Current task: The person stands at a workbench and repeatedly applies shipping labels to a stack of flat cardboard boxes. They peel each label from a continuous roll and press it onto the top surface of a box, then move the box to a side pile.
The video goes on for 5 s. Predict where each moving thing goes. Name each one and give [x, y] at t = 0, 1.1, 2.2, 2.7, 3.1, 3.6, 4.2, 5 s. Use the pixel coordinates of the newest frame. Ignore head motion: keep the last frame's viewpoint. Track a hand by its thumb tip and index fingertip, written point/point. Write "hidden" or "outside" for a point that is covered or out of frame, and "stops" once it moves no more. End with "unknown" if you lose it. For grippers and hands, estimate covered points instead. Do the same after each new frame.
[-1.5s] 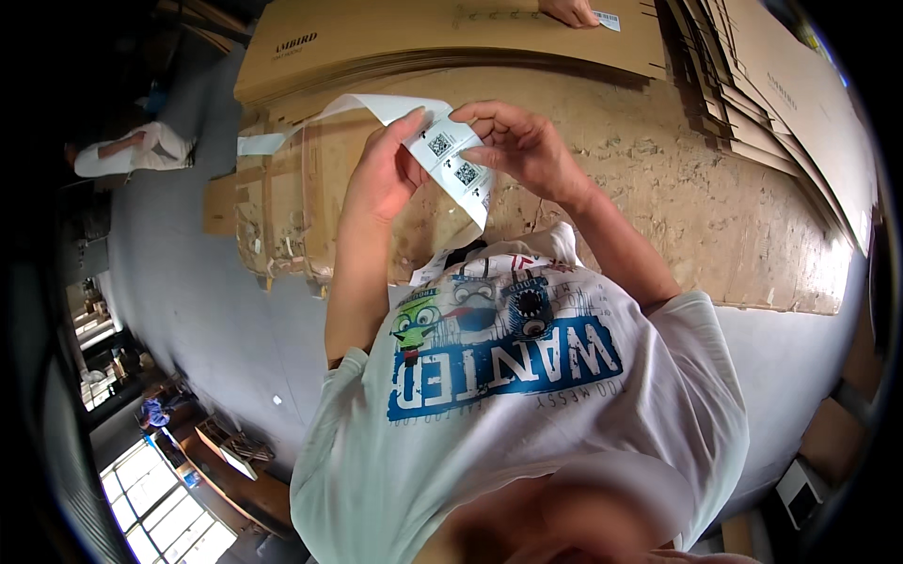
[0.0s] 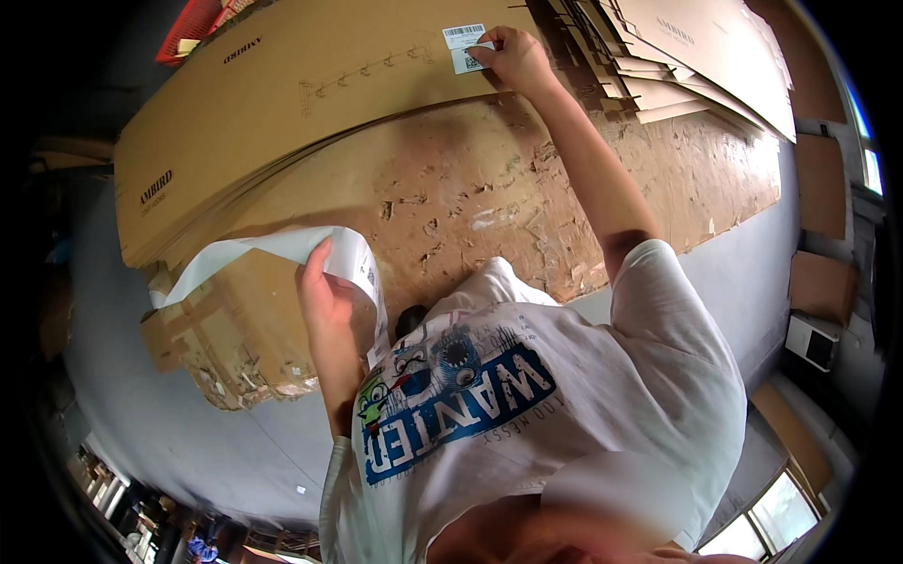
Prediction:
white label backing strip: [332, 247] [327, 246] [333, 312] [343, 292] [337, 290] [315, 288] [320, 269] [324, 254]
white QR code label: hidden hidden [419, 403] [430, 384] [423, 380] [523, 304] [711, 130] [494, 51]
left hand: [324, 242]/[329, 235] [329, 246]/[333, 239] [348, 299]/[355, 282] [348, 288]/[357, 279] [347, 282]/[359, 275] [311, 293]/[317, 279] [321, 274]/[322, 261] unknown
right hand: [471, 52]/[482, 45] [479, 68]/[505, 30] [398, 321]/[371, 298] [402, 300]/[395, 298] [401, 300]/[394, 300] [482, 189]/[482, 183] [547, 104]/[584, 65] [492, 40]/[494, 39]

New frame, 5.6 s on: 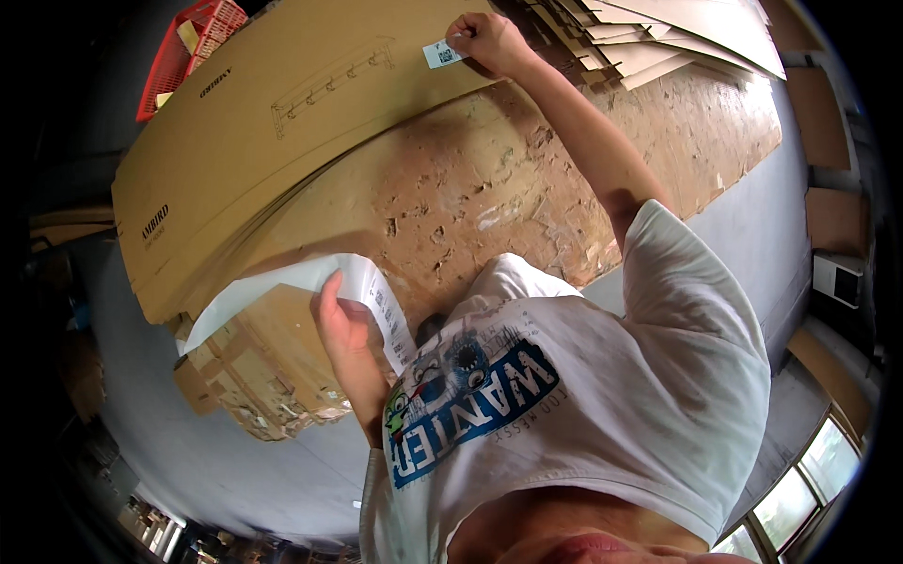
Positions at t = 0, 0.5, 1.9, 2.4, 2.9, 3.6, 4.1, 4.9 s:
white label backing strip: [339, 271] [337, 273] [328, 270] [326, 274] [339, 278] [349, 282] [331, 275] [311, 334]
flat AMBIRD cardboard box: [296, 113] [296, 113] [259, 123] [247, 124] [241, 55] outside stops
white QR code label: [443, 54] [450, 60] [397, 79] [397, 79] outside hidden hidden hidden
left hand: [336, 279]/[336, 267] [337, 276]/[339, 265] [351, 277]/[354, 268] [350, 277]/[350, 267] [341, 280]/[342, 270] [349, 284]/[342, 271] [335, 285]/[326, 269] [323, 325]/[329, 309]
right hand: [450, 40]/[453, 38] [452, 42]/[455, 38] [509, 77]/[535, 66] [473, 75]/[503, 59] outside outside outside [366, 328]/[334, 317]

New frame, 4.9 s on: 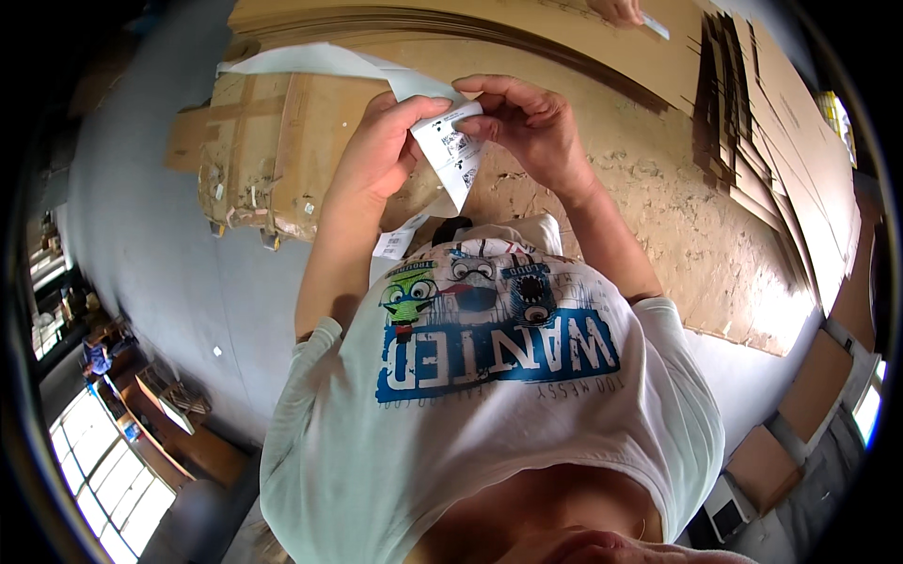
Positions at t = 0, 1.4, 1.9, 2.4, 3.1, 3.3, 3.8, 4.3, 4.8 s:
white label backing strip: [416, 92] [441, 102] [438, 105] [426, 108] [416, 129] [440, 118] [424, 108] [437, 102] [439, 103]
white QR code label: [446, 140] [645, 55] [642, 55] [650, 53] [650, 53] [650, 53] hidden hidden hidden
white QR code label: [464, 173] hidden hidden hidden [456, 177] [469, 169] [663, 64] [649, 60] [646, 60]
left hand: [431, 98]/[443, 95] [439, 97]/[441, 94] [431, 95]/[438, 97] [423, 101]/[435, 103] [434, 144]/[448, 142] [447, 136]/[459, 137] [424, 112]/[426, 109] [438, 106]/[438, 103] [437, 105]/[438, 104]
right hand: [471, 125]/[460, 92] [655, 54]/[657, 59] [657, 55]/[657, 61] [596, 63]/[632, 45] [471, 166]/[464, 132] [489, 159]/[484, 151] [680, 66]/[679, 69] [665, 59]/[661, 63] [660, 60]/[660, 63]

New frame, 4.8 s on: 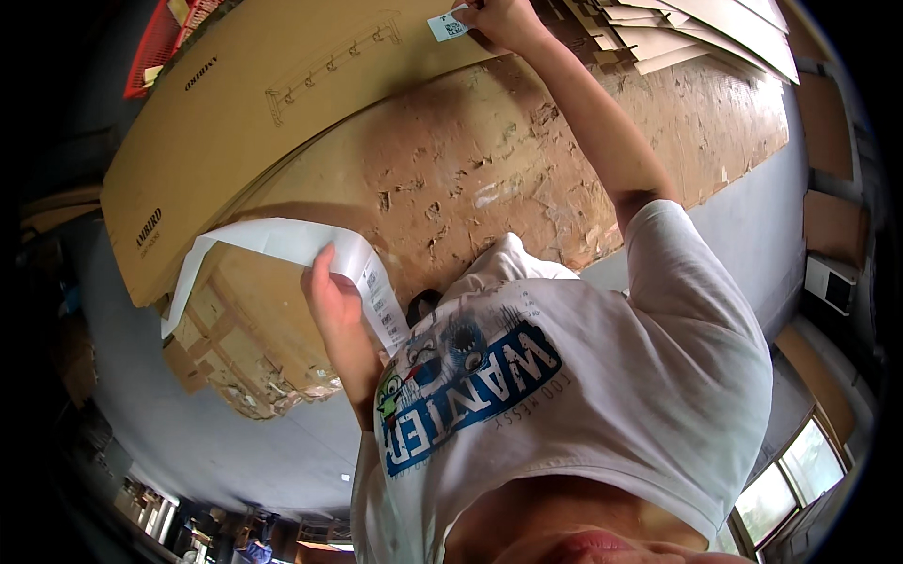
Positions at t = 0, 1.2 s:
right hand: [462, 13]/[465, 13] [485, 39]/[537, 6]

